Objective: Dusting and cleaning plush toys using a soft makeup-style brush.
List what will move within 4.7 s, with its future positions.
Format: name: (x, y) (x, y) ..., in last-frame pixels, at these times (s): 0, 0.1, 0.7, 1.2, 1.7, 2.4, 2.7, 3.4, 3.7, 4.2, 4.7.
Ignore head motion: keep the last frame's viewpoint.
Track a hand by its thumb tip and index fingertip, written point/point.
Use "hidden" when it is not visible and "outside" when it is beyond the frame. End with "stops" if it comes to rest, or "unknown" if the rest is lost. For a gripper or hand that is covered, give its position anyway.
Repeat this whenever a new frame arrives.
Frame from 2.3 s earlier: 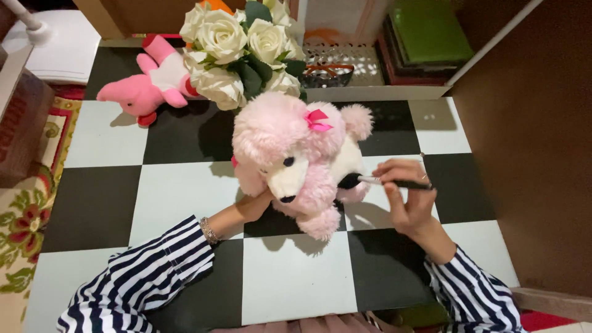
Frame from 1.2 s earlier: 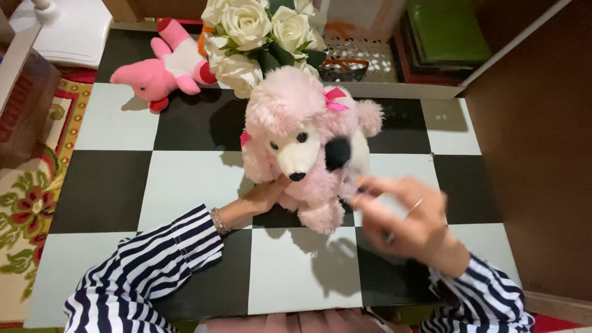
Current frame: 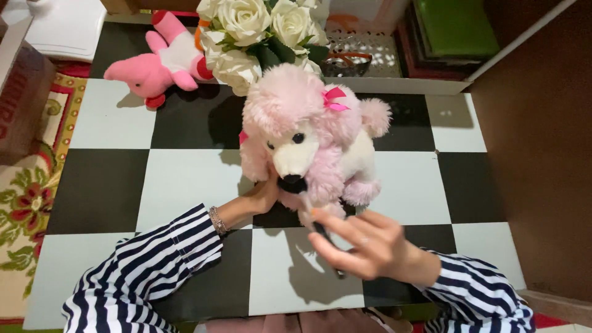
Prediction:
black makeup brush: (313, 219) (303, 217) (341, 221) (345, 227) (362, 200) (361, 218) (367, 206) (343, 269) (322, 293) (342, 295) (370, 228)
left hand: (283, 171)/(292, 166) (284, 175)/(293, 163) (290, 171)/(301, 167) (291, 183)/(293, 165) (291, 188)/(291, 165) (284, 181)/(284, 161) (281, 179)/(285, 163) (279, 167)/(279, 165) (281, 173)/(280, 164) (276, 169)/(275, 160) (280, 164)/(280, 148)
right hand: (329, 234)/(318, 229) (323, 239)/(310, 232) (352, 229)/(348, 219) (356, 233)/(351, 225) (374, 213)/(369, 206) (367, 226)/(362, 217) (368, 218)/(365, 207) (367, 298)/(354, 286) (344, 320)/(341, 306) (360, 331)/(344, 322) (377, 270)/(349, 250)

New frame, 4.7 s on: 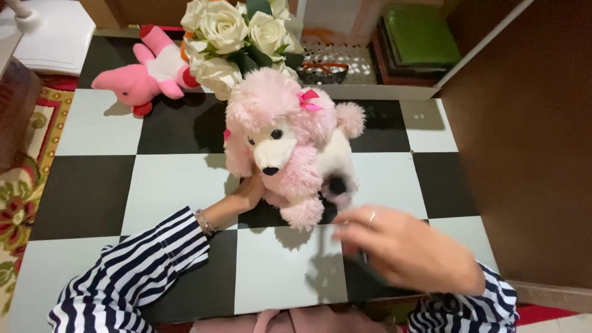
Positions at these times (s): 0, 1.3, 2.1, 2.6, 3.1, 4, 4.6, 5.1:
pink plush poodle: (289, 143) (284, 147) (286, 147) (285, 152) (299, 170) (297, 170) (309, 173) (291, 172)
black makeup brush: (350, 221) (326, 245) (347, 232) (348, 200) (349, 197) (352, 173) (380, 174) (372, 164)
left hand: (267, 172)/(267, 156) (263, 183)/(265, 179) (263, 179)/(265, 169) (263, 190)/(263, 175) (279, 200)/(289, 187) (278, 190)/(287, 180) (274, 181)/(284, 171) (269, 189)/(280, 180)
right hand: (358, 260)/(332, 242) (358, 287)/(331, 273) (353, 263)/(345, 251) (363, 220)/(359, 211) (360, 233)/(361, 223) (367, 208)/(368, 198) (390, 196)/(389, 192) (368, 174)/(374, 177)

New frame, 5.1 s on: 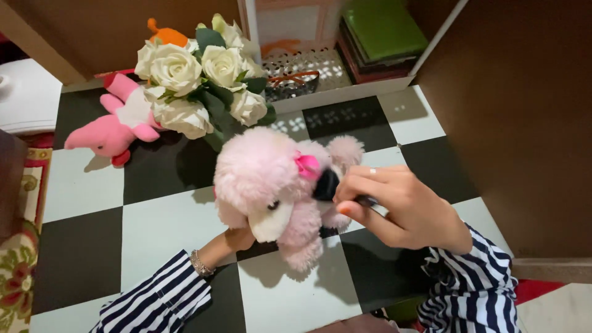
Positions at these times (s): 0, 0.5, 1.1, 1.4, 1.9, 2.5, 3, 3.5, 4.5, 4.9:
pink plush poodle: (282, 191) (281, 190) (287, 183) (290, 187) (293, 182) (308, 174) (288, 171) (293, 173) (278, 171) (276, 170)
black makeup brush: (349, 194) (339, 184) (338, 199) (301, 204) (299, 234) (352, 231) (322, 232) (304, 254) (311, 249) (306, 238)
left hand: (263, 213)/(272, 202) (271, 210)/(281, 196) (269, 212)/(279, 197) (271, 210)/(283, 199) (268, 210)/(276, 200) (266, 204)/(272, 205) (244, 209)/(248, 204) (253, 219)/(256, 209) (260, 211)/(265, 199) (258, 209)/(261, 196)
right hand: (345, 208)/(353, 206) (331, 195)/(338, 192) (328, 224)/(334, 220) (308, 251)/(311, 240) (307, 292)/(314, 261) (378, 281)/(373, 247) (344, 287)/(342, 249) (319, 332)/(318, 283) (315, 303)/(322, 266) (320, 284)/(321, 254)

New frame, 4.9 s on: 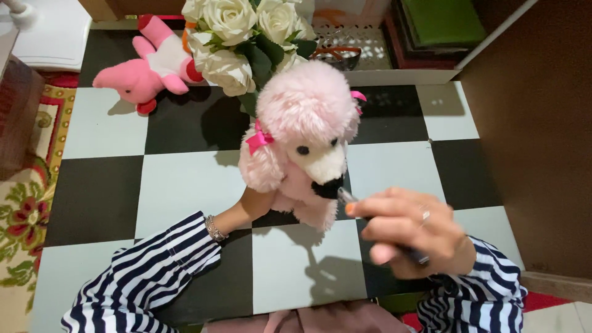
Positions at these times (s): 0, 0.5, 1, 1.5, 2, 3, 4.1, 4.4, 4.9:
pink plush poodle: (301, 142) (299, 143) (303, 149) (312, 163) (317, 166) (326, 169) (332, 161) (342, 170) (342, 171)
black makeup brush: (358, 207) (368, 191) (408, 176) (449, 180) (424, 177) (369, 253) (337, 244) (331, 237) (319, 246)
left hand: (277, 179)/(282, 166) (277, 182)/(282, 169) (281, 192)/(285, 170) (256, 190)/(259, 168) (265, 195)/(266, 172) (271, 198)/(268, 171) (314, 206)/(306, 160) (318, 209)/(307, 162) (317, 209)/(302, 155)
right hand: (372, 255)/(369, 226) (391, 213)/(384, 201) (443, 222)/(424, 194) (491, 224)/(460, 194) (498, 222)/(462, 188) (405, 311)/(390, 273) (347, 298)/(350, 263) (338, 300)/(336, 257) (310, 296)/(315, 263)

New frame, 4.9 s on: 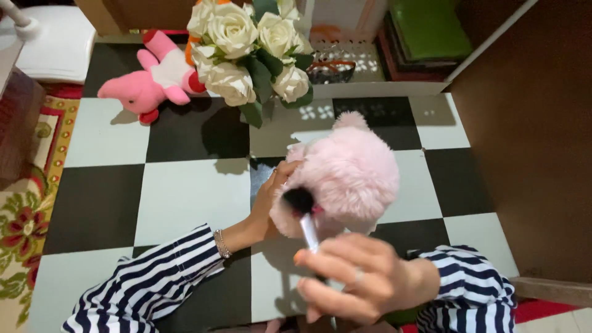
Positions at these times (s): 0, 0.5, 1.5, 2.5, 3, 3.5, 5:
pink plush poodle: (337, 178) (342, 180) (350, 166) (351, 165) (350, 165) (348, 170) (341, 167)
black makeup brush: (314, 248) (348, 261) (383, 282) (356, 260) (355, 274) (368, 288) (340, 273)
left hand: (313, 215)/(298, 163) (314, 215)/(291, 158) (325, 227)/(321, 202) (318, 239)/(310, 199) (306, 237)/(327, 220) (319, 241)/(316, 220) (295, 180)/(296, 192)
right hand: (306, 297)/(310, 264) (353, 315)/(355, 297) outside/(400, 302) (362, 323)/(362, 284) (382, 326)/(367, 291) outside/(379, 305) (337, 327)/(339, 300)

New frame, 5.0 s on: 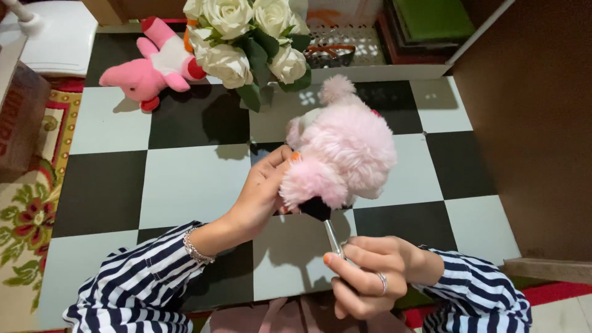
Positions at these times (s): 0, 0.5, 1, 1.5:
pink plush poodle: (339, 148) (333, 147) (326, 142) (321, 145)
black makeup brush: (338, 251) (340, 246) (351, 217) (344, 230)
left hand: (293, 162)/(295, 174) (286, 155)/(306, 155) (279, 149)/(299, 144) (266, 149)/(276, 160)
right hand: (335, 301)/(337, 276) (341, 290)/(343, 271) (338, 254)/(349, 234) (335, 267)/(342, 245)

